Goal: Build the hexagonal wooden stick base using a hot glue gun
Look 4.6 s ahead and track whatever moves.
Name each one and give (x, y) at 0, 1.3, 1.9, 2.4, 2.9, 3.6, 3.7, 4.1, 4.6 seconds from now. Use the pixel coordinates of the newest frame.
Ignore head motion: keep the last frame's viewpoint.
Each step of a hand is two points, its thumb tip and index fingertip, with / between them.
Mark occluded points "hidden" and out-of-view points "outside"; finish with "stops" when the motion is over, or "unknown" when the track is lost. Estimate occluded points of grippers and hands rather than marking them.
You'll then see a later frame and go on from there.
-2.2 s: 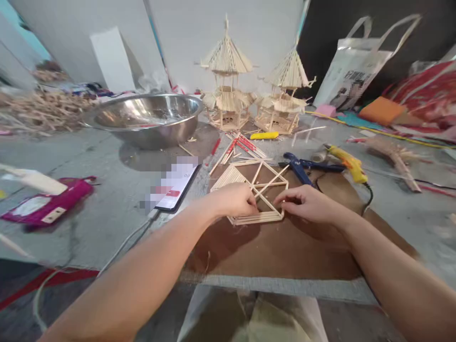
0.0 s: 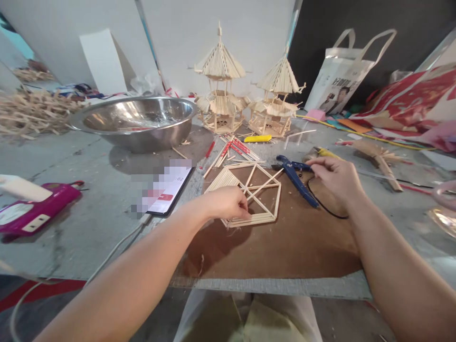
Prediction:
yellow hot glue gun: (329, 157) (353, 140) (311, 150) (294, 179) (297, 182) (296, 182) (297, 182) (297, 181) (310, 166)
long wooden stick: (265, 184) (262, 184) (243, 169) (233, 165) (234, 167) (237, 167) (237, 167) (238, 167) (246, 179)
short wooden stick: (252, 215) (254, 186) (242, 173) (237, 171) (238, 172) (241, 172) (241, 172) (241, 172) (246, 172)
left hand: (251, 219)/(245, 219) (259, 187)/(258, 189) (250, 172)/(247, 177) (241, 166)/(240, 169) (239, 167)/(240, 168) (241, 167)/(241, 169) (241, 167)/(241, 169) (242, 167)/(243, 168) (251, 175)/(254, 173)
right hand: (312, 168)/(305, 166) (342, 156)/(346, 157) (313, 163)/(307, 167) (286, 198)/(283, 186) (286, 195)/(286, 191) (286, 195)/(284, 190) (285, 195)/(284, 190) (286, 194)/(284, 189) (301, 175)/(300, 186)

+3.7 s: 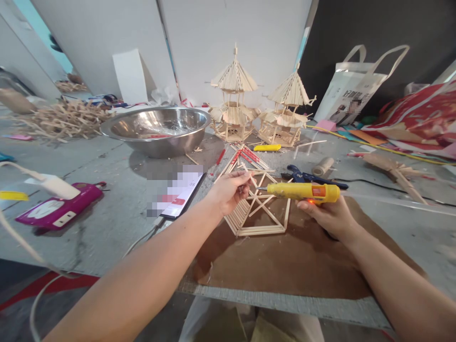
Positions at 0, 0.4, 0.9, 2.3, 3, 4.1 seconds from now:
yellow hot glue gun: (309, 193) (310, 192) (323, 177) (326, 174) (287, 203) (285, 205)
long wooden stick: (249, 175) (250, 175) (257, 187) (262, 189) (256, 190) (256, 192)
short wooden stick: (252, 180) (252, 179) (258, 180) (261, 185) (256, 178) (259, 183)
left hand: (252, 174)/(252, 176) (253, 175)/(254, 176) (262, 183)/(265, 181) (270, 191)/(272, 190) (261, 181)/(264, 180) (263, 185)/(266, 183)
right hand: (296, 205)/(295, 200) (298, 204)/(295, 199) (313, 185)/(311, 196) (316, 181)/(315, 193) (289, 207)/(297, 222) (285, 209)/(300, 226)

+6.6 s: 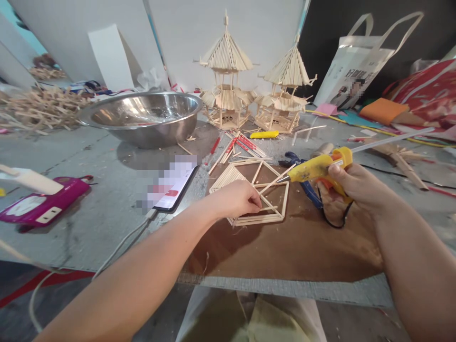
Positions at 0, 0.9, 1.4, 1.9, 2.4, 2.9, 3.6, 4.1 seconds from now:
left hand: (260, 211)/(261, 213) (259, 214)/(260, 215) (260, 215)/(260, 216) (259, 215)/(259, 216) (255, 214)/(258, 216) (255, 214)/(258, 216) (248, 214)/(257, 217) (246, 216)/(256, 217)

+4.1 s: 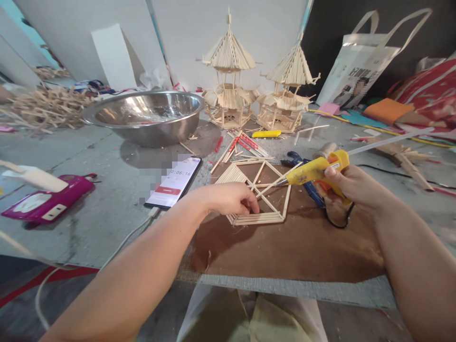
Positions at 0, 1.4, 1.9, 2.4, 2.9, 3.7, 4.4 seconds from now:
yellow hot glue gun: (321, 168) (323, 166) (323, 165) (323, 165) (324, 165) (360, 155) (344, 156)
left hand: (248, 215)/(258, 216) (268, 209)/(266, 211) (270, 211)/(261, 216) (270, 212)/(262, 216) (270, 212)/(264, 216) (265, 193)/(259, 199) (265, 194)/(261, 197)
right hand: (323, 170)/(323, 185) (325, 167)/(324, 184) (324, 166)/(323, 185) (324, 167)/(324, 185) (325, 166)/(323, 186) (348, 163)/(351, 164) (346, 166)/(354, 165)

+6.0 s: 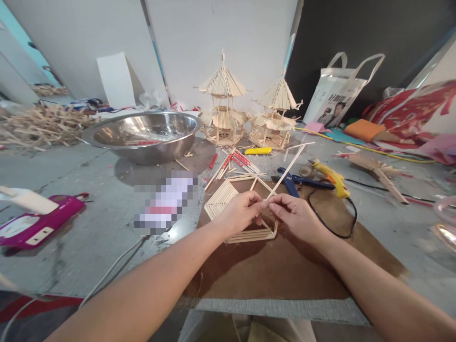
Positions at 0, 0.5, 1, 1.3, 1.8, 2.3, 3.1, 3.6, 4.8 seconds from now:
blue cutting pliers: (291, 181) (291, 181) (293, 184) (309, 158) (297, 168) (295, 170) (296, 177) (276, 203) (275, 207)
long wooden stick: (284, 175) (275, 170) (256, 155) (258, 148) (257, 146) (276, 168) (276, 204) (275, 224) (273, 227)
left hand: (270, 202)/(262, 209) (260, 192)/(260, 194) (250, 184)/(247, 189) (246, 180)/(245, 186) (246, 182)/(251, 189) (265, 195)/(263, 204) (251, 220)/(250, 222) (254, 229)/(256, 230) (253, 231)/(253, 232)
right hand: (270, 207)/(266, 210) (299, 183)/(301, 193) (298, 194)/(299, 193) (307, 183)/(313, 176) (305, 208)/(300, 202) (292, 208)/(278, 194) (302, 195)/(304, 183) (301, 216)/(293, 211) (299, 223)/(287, 215)

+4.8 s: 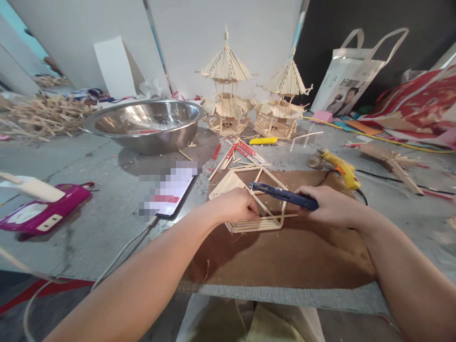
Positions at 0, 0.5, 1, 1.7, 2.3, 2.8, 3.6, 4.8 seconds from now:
blue cutting pliers: (283, 195) (282, 197) (282, 196) (282, 194) (281, 193) (281, 193) (309, 156) (274, 183)
long wooden stick: (279, 217) (280, 217) (282, 216) (281, 216) (283, 215) (283, 215) (261, 141) (285, 151)
left hand: (259, 220)/(259, 222) (258, 220)/(259, 221) (262, 222)/(262, 222) (260, 222)/(261, 222) (270, 217)/(264, 224) (272, 217)/(266, 222) (250, 165)/(247, 175) (260, 176)/(254, 187)
right hand: (307, 213)/(293, 205) (307, 213)/(296, 209) (310, 213)/(300, 209) (309, 215)/(299, 209) (309, 214)/(300, 209) (308, 214)/(297, 207) (301, 180)/(310, 160) (285, 203)/(279, 180)

